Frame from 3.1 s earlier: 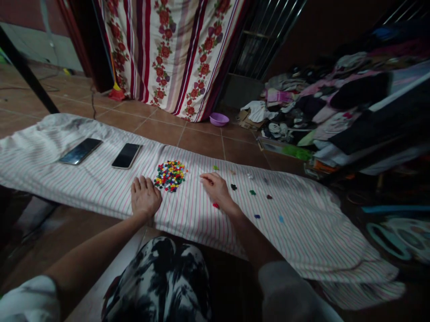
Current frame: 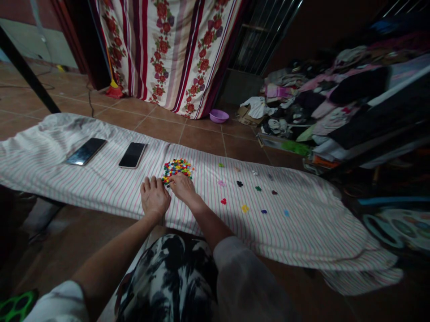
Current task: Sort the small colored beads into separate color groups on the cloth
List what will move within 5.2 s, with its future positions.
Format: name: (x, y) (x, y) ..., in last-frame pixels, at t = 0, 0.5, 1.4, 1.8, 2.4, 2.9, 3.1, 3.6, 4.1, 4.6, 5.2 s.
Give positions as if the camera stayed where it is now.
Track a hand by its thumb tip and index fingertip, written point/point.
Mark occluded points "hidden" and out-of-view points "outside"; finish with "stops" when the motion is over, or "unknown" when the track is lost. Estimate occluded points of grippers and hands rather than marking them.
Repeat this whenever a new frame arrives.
small black bead: hidden hidden hidden hidden (226, 180) (242, 186) (242, 186) (242, 186) hidden hidden hidden
right hand: (171, 182)/(169, 182) (184, 175)/(179, 175) (170, 182)/(170, 182) (171, 180)/(170, 180) (227, 182)/(225, 179) (245, 189)/(243, 186) (243, 189)/(241, 186) (245, 188)/(242, 186) (236, 184)/(232, 181) (175, 187)/(173, 185) (169, 186)/(166, 184)

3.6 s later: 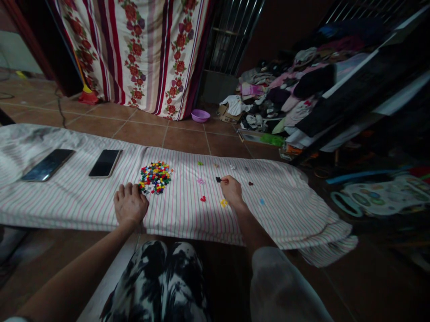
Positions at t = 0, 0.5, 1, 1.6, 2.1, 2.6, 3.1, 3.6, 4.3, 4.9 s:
small black bead: hidden hidden hidden hidden (166, 183) (207, 178) (223, 181) (222, 181) hidden hidden
right hand: (224, 183)/(221, 181) (214, 179)/(211, 177) (152, 190)/(150, 189) (146, 190)/(144, 188) (170, 185)/(165, 182) (210, 181)/(205, 179) (226, 184)/(221, 180) (226, 183)/(221, 177) (171, 183)/(166, 182) (157, 185)/(155, 188)

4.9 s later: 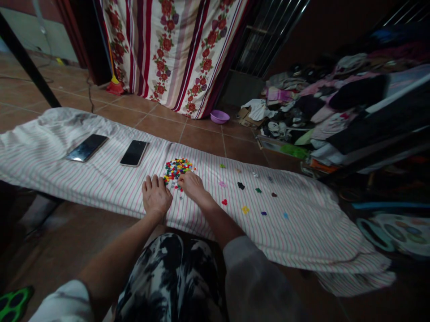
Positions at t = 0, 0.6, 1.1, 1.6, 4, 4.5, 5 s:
small dark gray-brown bead: (179, 181) (184, 178) (234, 199) (259, 215) (296, 230) (297, 223) (297, 218)
right hand: (181, 182)/(178, 185) (184, 181)/(182, 180) (234, 203)/(232, 200) (257, 219)/(255, 217) (296, 229)/(293, 227) unknown

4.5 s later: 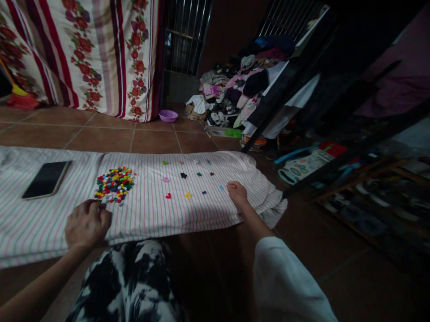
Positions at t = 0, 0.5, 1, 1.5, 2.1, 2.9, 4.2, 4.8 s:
small gray bead: (121, 205) (121, 205) (121, 205) (121, 205) (121, 205) (124, 206) (200, 169) (213, 163)

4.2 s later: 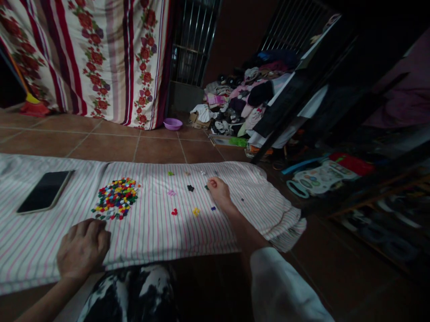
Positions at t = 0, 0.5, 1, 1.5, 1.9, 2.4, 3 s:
small gray bead: (208, 182) (221, 175) hidden hidden hidden hidden hidden
small gray bead: hidden hidden hidden hidden hidden (116, 214) (126, 206)
right hand: (209, 184)/(207, 182) (223, 176)/(221, 175) unknown

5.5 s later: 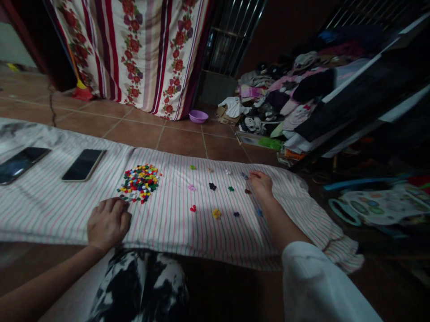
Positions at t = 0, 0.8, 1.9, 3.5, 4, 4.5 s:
small gray bead: hidden (128, 197) (149, 192) (246, 178) hidden hidden
right hand: (248, 175)/(246, 172) (131, 201)/(126, 197) (147, 195)/(146, 195) (247, 181)/(246, 176) (248, 182)/(247, 176) unknown

